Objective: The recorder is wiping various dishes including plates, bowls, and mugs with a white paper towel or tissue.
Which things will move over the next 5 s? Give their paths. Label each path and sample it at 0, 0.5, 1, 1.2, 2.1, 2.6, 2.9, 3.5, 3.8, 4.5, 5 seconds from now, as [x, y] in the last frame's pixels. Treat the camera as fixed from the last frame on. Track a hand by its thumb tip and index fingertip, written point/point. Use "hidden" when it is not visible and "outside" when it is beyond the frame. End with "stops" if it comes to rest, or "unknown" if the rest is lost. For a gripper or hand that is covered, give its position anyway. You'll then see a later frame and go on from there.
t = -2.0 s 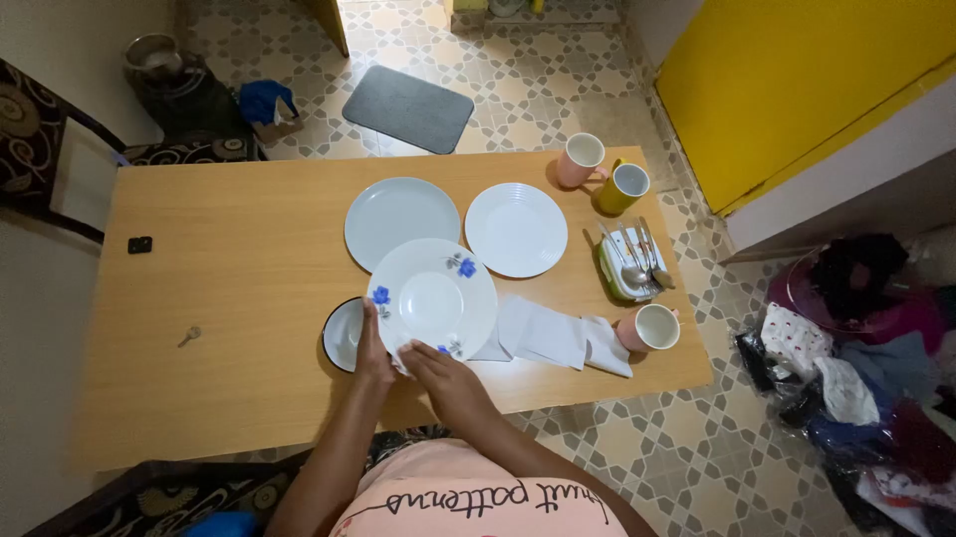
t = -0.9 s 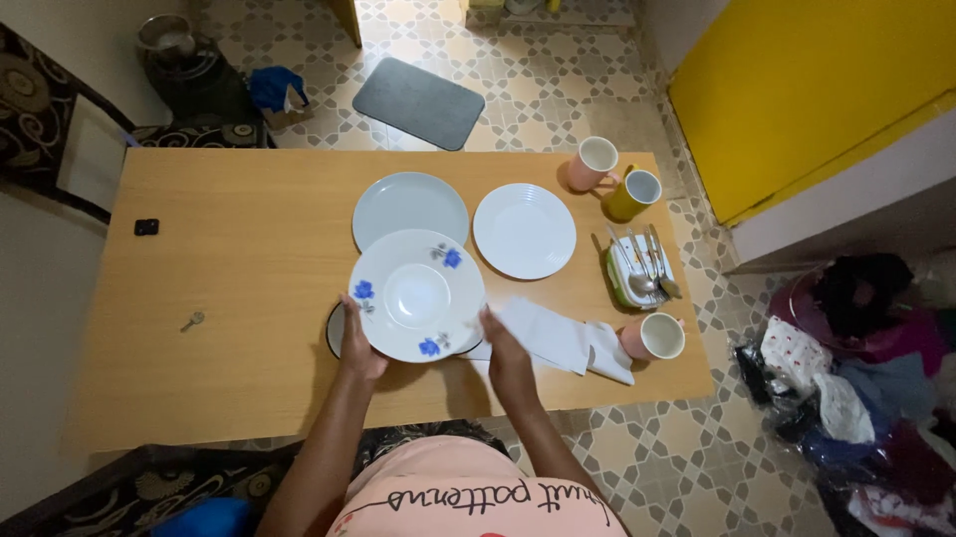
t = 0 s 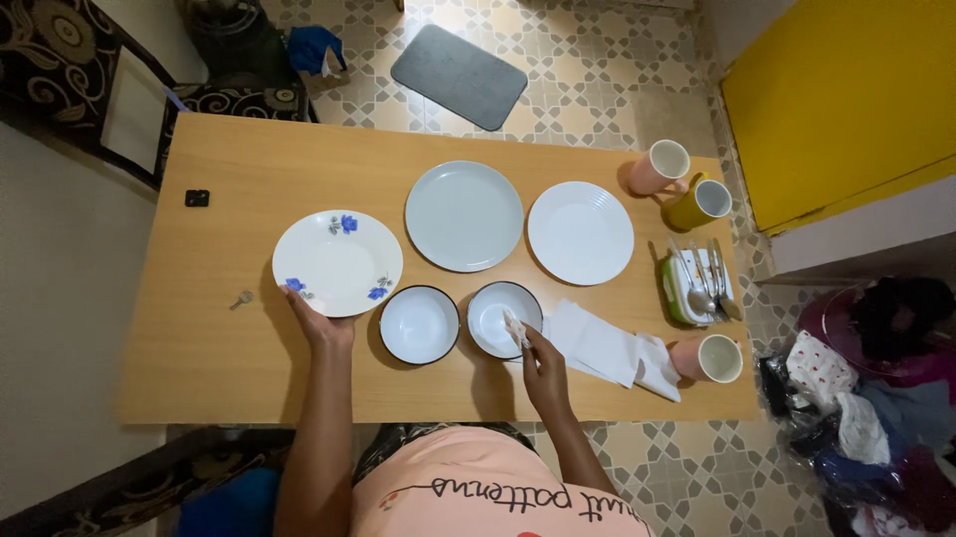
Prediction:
white plate with blue flowers: [338, 263] [348, 254] [348, 242] [354, 236] [354, 226] [362, 216] stops
crumpled white paper towel: [515, 330] [507, 329] [498, 330] [499, 331] [495, 328] [400, 274] [393, 291] [434, 280] [451, 299] [462, 359] [463, 346]
left hand: [275, 293]/[297, 272] [291, 271]/[313, 257] [291, 261]/[317, 246] [301, 254]/[317, 251] [300, 241]/[307, 240] [431, 360]/[374, 297] [441, 358]/[387, 299] [440, 359]/[387, 296] [436, 356]/[378, 301] [434, 363]/[418, 337] [436, 342]/[442, 332]
right hand: [526, 344]/[522, 323] [518, 346]/[514, 326] [509, 344]/[506, 323] [509, 344]/[507, 326] [506, 343]/[512, 323] [420, 286]/[408, 273] [413, 296]/[397, 278] [450, 294]/[447, 278] [461, 320]/[463, 299] [480, 369]/[471, 360] [486, 348]/[480, 342]

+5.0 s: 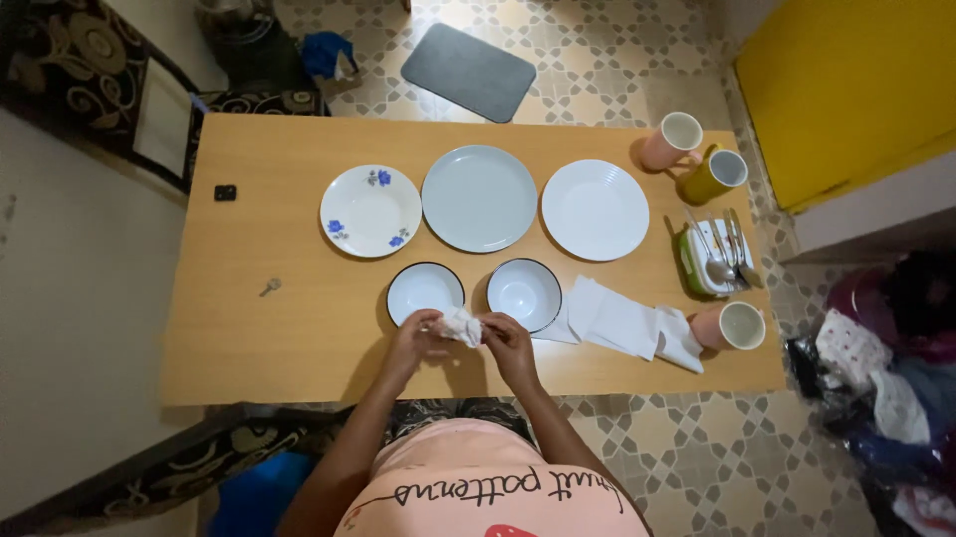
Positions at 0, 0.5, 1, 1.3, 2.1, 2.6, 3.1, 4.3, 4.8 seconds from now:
crumpled white paper towel: [460, 327] [460, 322] [453, 312] [457, 310] [464, 321] [464, 312] [476, 313] [475, 309] [463, 319]
left hand: [434, 324]/[440, 315] [429, 310]/[437, 309] [423, 306]/[425, 290] [451, 323]/[451, 307] [445, 322]/[448, 309] [456, 324]/[455, 313] [408, 312]/[424, 305] [416, 312]/[411, 302] [399, 314]/[403, 301]
right hand: [482, 327]/[476, 321] [503, 326]/[495, 322] [474, 330]/[474, 320] [453, 330]/[456, 323] [490, 329]/[486, 324] [479, 339]/[480, 337] [519, 328]/[519, 317] [546, 320]/[546, 313] [539, 316]/[535, 313]

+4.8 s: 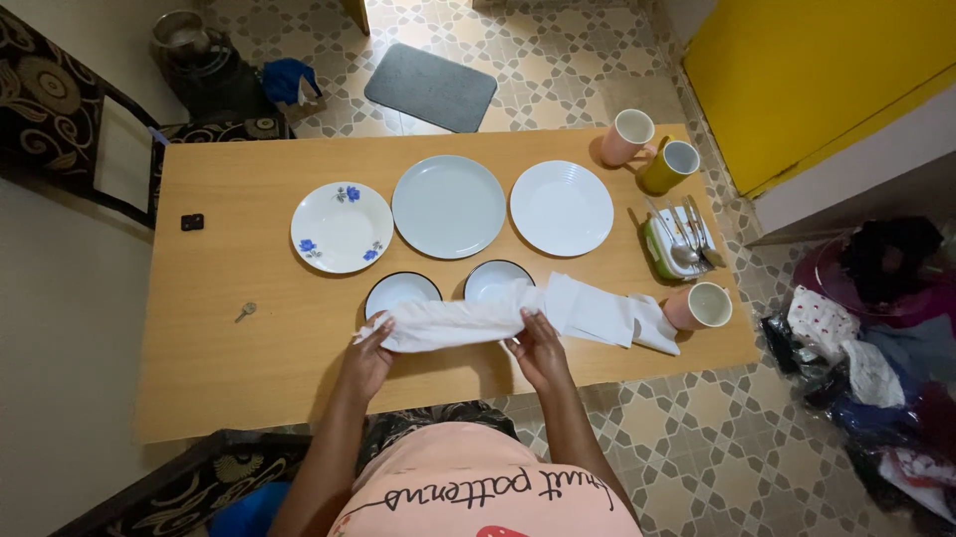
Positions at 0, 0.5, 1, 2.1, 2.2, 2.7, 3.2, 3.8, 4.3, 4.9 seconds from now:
crumpled white paper towel: [453, 322] [456, 316] [441, 321] [432, 325] [434, 321] [436, 362] [433, 343] [435, 357] [441, 334] [433, 342]
left hand: [388, 323]/[392, 311] [401, 318]/[392, 313] [408, 317]/[429, 321] [396, 321]/[396, 308] [399, 321]/[401, 307] [432, 323]/[437, 318] [407, 318]/[415, 313] [414, 345]/[412, 341] [391, 324]/[404, 318] [432, 343]/[435, 341]
right hand: [525, 311]/[522, 309] [532, 300]/[527, 298] [441, 357]/[430, 325] [468, 321]/[480, 293] [463, 326]/[477, 294] [460, 331]/[460, 323] [457, 346]/[454, 328] [467, 349]/[462, 352] [454, 339]/[457, 331] [445, 348]/[453, 335]

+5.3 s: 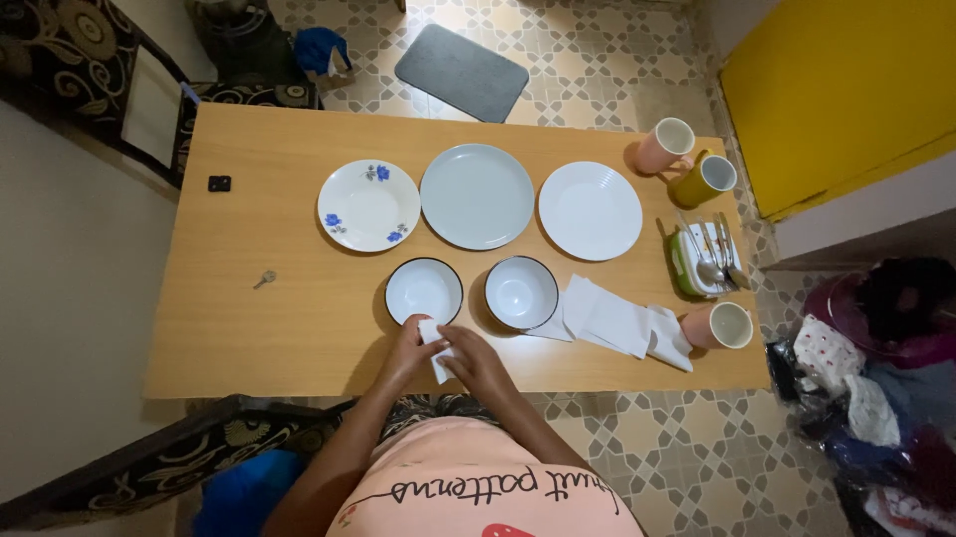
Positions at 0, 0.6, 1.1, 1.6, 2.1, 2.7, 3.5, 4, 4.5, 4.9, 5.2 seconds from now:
crumpled white paper towel: [436, 348] [457, 292] [440, 323] [421, 262] [465, 288] [430, 278] [467, 303] [449, 328] [427, 342] [409, 271] [466, 269]
left hand: [445, 340]/[431, 321] [386, 300]/[387, 296] [388, 302]/[386, 286] [394, 298]/[399, 283] [396, 303]/[380, 289] [398, 298]/[393, 312] [417, 328]/[409, 310] [446, 342]/[389, 283] [438, 330]/[396, 286] [447, 343]/[405, 289] [445, 344]/[400, 285]
right hand: [439, 360]/[443, 326] [458, 301]/[452, 287] [452, 345]/[442, 327] [422, 277]/[413, 270] [468, 304]/[474, 298] [446, 279]/[437, 267] [472, 317]/[472, 301] [454, 344]/[446, 324] [449, 361]/[430, 339] [428, 293]/[414, 276] [468, 293]/[466, 271]

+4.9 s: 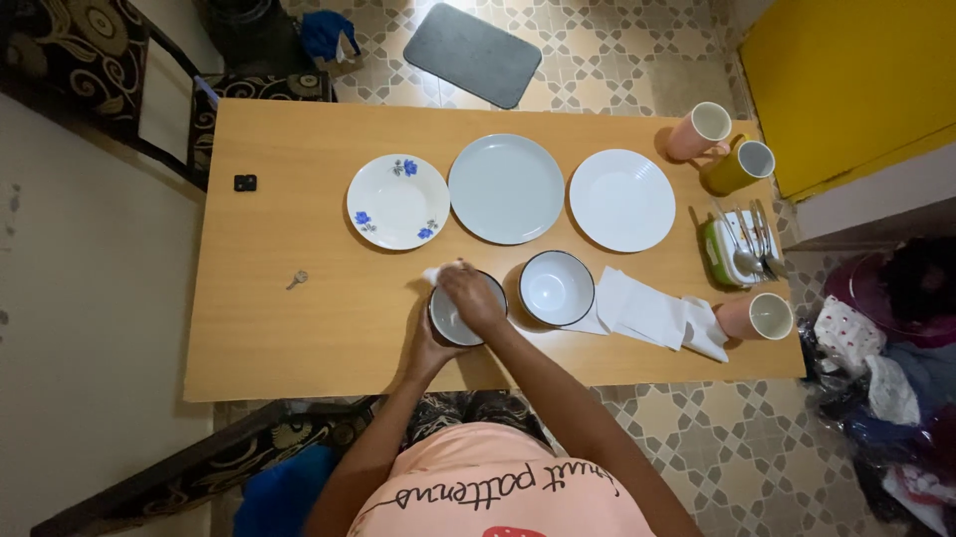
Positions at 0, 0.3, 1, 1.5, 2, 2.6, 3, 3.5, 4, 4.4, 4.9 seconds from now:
crumpled white paper towel: [433, 274] [490, 270] [490, 286] [437, 340] [430, 326] [468, 315] [491, 309] [484, 294] [476, 280] [471, 269] [490, 317]
left hand: [474, 347]/[430, 292] [473, 348]/[425, 290] [477, 349]/[417, 292] [448, 323]/[433, 298] [466, 330]/[442, 302] [479, 346]/[429, 294] stops
right hand: [453, 297]/[438, 279] [493, 295]/[491, 273] [500, 297]/[490, 287] [443, 341]/[436, 327] [436, 319]/[431, 306] [472, 272]/[470, 265] [497, 306]/[505, 302] [486, 295]/[493, 284] [432, 306]/[421, 303] [476, 278]/[472, 274] [494, 317]/[505, 322]

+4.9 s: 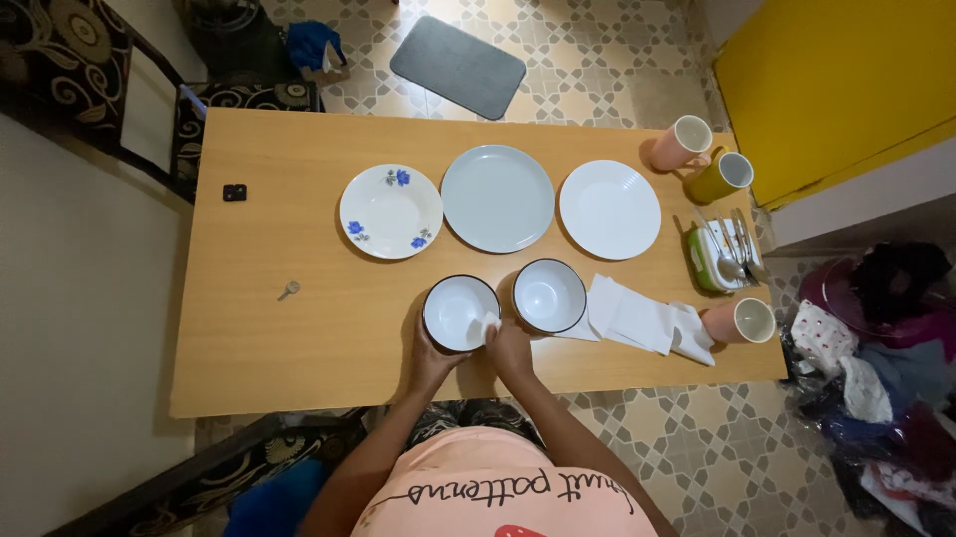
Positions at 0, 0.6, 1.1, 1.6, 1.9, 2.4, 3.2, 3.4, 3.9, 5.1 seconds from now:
crumpled white paper towel: [485, 325] [481, 295] [443, 342] [426, 282] [422, 292] [455, 275] [594, 353] [591, 343] [591, 327] [515, 334]
white bowl with dark rim: [460, 313] [459, 309] [459, 306] [458, 312] [460, 305] [455, 320] [451, 303] [441, 308] [438, 302] [455, 314]
left hand: [472, 350]/[421, 305] [471, 350]/[418, 304] [470, 345]/[422, 303] [475, 344]/[423, 298] [472, 344]/[421, 297] [474, 354]/[430, 305] [469, 356]/[421, 300] [458, 367]/[406, 334] [472, 329]/[400, 331] [514, 322]/[517, 310]
right hand: [489, 324]/[500, 330] [497, 300]/[488, 284] [458, 359]/[456, 350] [430, 285]/[436, 291] [427, 302]/[425, 300] [458, 283]/[460, 285] [601, 359]/[600, 339] [602, 351]/[599, 330] [603, 333]/[592, 321] [519, 335]/[524, 336]

